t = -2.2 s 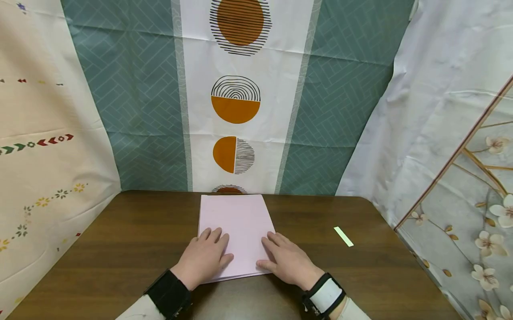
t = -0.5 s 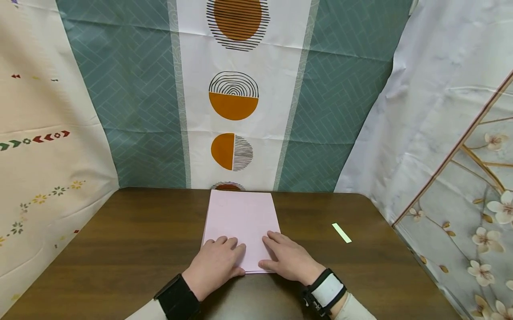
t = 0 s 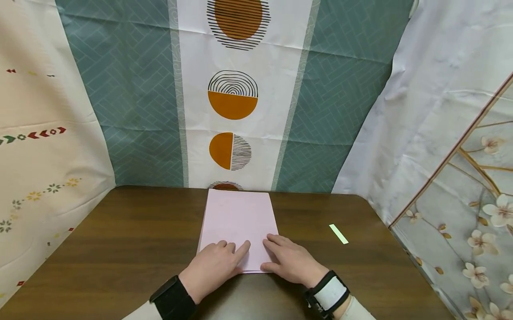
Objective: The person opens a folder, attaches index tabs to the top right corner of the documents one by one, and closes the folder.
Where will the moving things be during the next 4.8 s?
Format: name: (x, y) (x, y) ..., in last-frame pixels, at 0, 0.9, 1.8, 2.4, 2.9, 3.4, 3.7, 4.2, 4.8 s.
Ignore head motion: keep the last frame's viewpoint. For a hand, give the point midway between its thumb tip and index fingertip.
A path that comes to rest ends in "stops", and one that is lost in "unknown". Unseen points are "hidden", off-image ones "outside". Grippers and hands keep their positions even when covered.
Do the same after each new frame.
pink folder with documents: (239, 228) (240, 223) (232, 221) (222, 225) (210, 223) (203, 217) (201, 215) (200, 215) (197, 224)
left hand: (242, 259) (245, 253) (229, 245) (205, 226) (187, 228) (196, 234) (207, 236) (215, 241) (215, 250)
right hand: (261, 256) (279, 218) (260, 256) stops

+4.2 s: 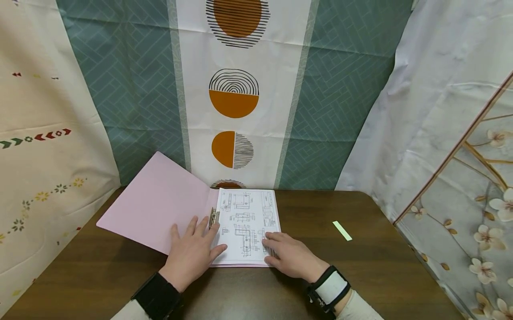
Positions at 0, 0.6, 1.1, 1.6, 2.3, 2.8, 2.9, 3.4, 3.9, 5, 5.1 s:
pink folder with documents: (204, 213) (200, 222) stops
pad of light green index tabs: (342, 230) (342, 230) (342, 230) (342, 230) (342, 230) (342, 230) (342, 230) (342, 230) (335, 223) (339, 229) (340, 229)
left hand: (218, 238) (218, 248) (214, 247) (214, 236) (213, 232) (211, 229) stops

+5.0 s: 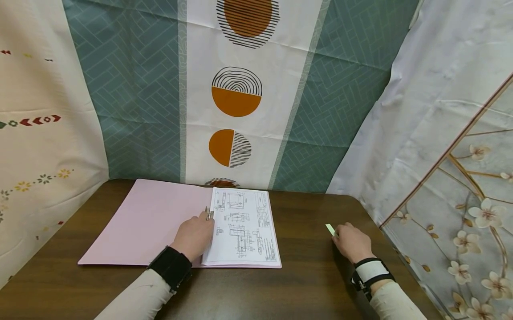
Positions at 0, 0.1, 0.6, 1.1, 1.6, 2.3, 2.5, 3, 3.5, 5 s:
pad of light green index tabs: (331, 230) (332, 230) (330, 234) (330, 234) (319, 230) (270, 225) (260, 224) (246, 228) (243, 229) (242, 231)
left hand: (206, 227) (206, 227) (205, 228) (205, 227) (206, 228) (211, 226) (223, 224) (239, 232) (238, 235) (238, 237)
right hand: (333, 238) (335, 238) (337, 239) (336, 238) (322, 236) (274, 227) (265, 225) (249, 228) (247, 229) (245, 227)

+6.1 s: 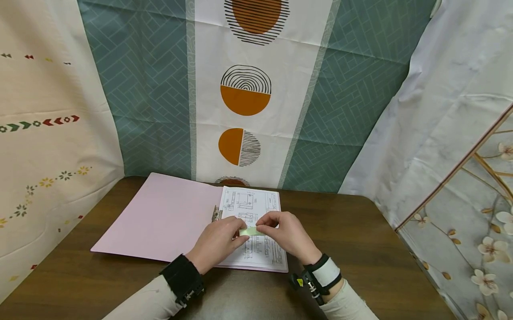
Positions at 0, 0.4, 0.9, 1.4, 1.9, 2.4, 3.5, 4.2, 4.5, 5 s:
pad of light green index tabs: (251, 232) (250, 234) (250, 235) (249, 235) (249, 234) (249, 233) (250, 267) (247, 289) stops
single light green index tab: hidden (253, 232) (252, 233) (251, 232) (251, 231) (251, 229) (264, 223) stops
left hand: (245, 237) (244, 238) (243, 239) (243, 238) (243, 239) (242, 237) (240, 271) (235, 294) (236, 291) (232, 236)
right hand: (254, 229) (253, 230) (253, 231) (252, 230) (252, 229) (254, 227) (271, 222) stops

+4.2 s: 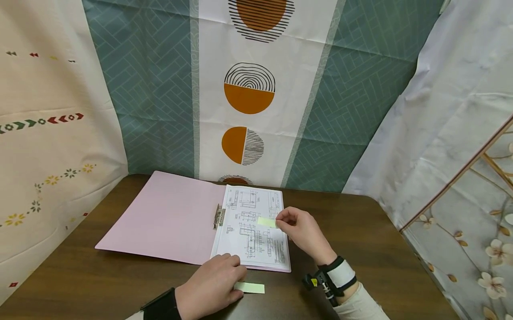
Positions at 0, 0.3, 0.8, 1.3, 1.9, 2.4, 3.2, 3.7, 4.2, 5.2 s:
single light green index tab: (268, 222) (269, 222) (271, 222) (272, 220) (280, 213) (280, 200) stops
left hand: (238, 293) (238, 290) (235, 235) (228, 231) stops
right hand: (275, 224) (275, 222) (276, 221) (277, 221) (283, 212) (283, 199) (284, 195) (283, 195) stops

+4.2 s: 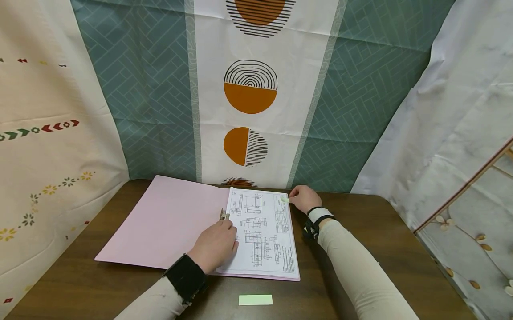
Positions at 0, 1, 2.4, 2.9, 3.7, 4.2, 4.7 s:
left hand: (231, 239) (231, 239) (283, 206) stops

